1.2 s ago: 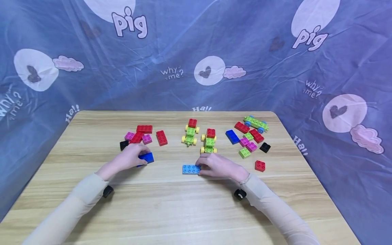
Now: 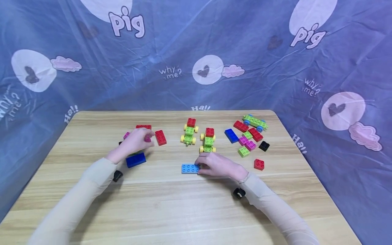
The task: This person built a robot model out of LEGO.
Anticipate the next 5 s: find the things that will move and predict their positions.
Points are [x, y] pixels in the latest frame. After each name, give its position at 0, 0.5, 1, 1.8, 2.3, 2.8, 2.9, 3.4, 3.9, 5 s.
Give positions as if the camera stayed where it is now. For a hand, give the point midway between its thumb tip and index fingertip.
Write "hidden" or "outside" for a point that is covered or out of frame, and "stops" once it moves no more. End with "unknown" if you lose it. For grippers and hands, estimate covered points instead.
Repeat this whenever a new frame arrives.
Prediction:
red rectangular brick: [160, 137] [160, 137] [161, 139] [166, 143] [167, 144] [167, 145] [167, 145] [166, 147] [166, 151] [173, 158]
left hand: [156, 140] [164, 132] [167, 138] [171, 143] [172, 146] [173, 146] [173, 146] [172, 147] [172, 152] [178, 159]

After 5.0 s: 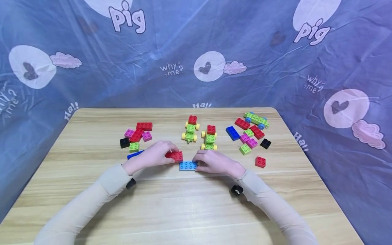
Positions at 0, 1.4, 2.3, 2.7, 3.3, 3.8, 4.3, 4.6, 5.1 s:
red rectangular brick: [174, 157] [179, 164] stops
left hand: [180, 157] [186, 165] stops

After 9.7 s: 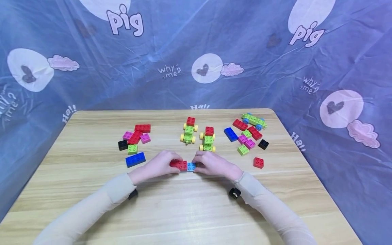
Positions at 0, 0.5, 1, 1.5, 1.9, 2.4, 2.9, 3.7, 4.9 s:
left hand: [185, 168] [185, 166] [186, 166] [184, 167] [177, 167] stops
right hand: [196, 169] [196, 169] [196, 169] [196, 169] [196, 169] [196, 169] [204, 160] [261, 127] [264, 132]

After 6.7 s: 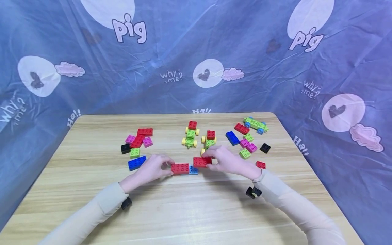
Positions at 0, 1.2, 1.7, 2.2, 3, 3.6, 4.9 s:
red rectangular brick: [203, 162] [198, 167] stops
right hand: [208, 162] [202, 170] [197, 170] stops

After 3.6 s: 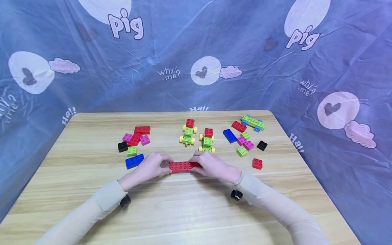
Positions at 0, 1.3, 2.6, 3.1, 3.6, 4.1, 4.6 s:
left hand: [175, 168] [175, 169] [175, 170] [176, 151] [187, 121] [193, 122] [192, 124]

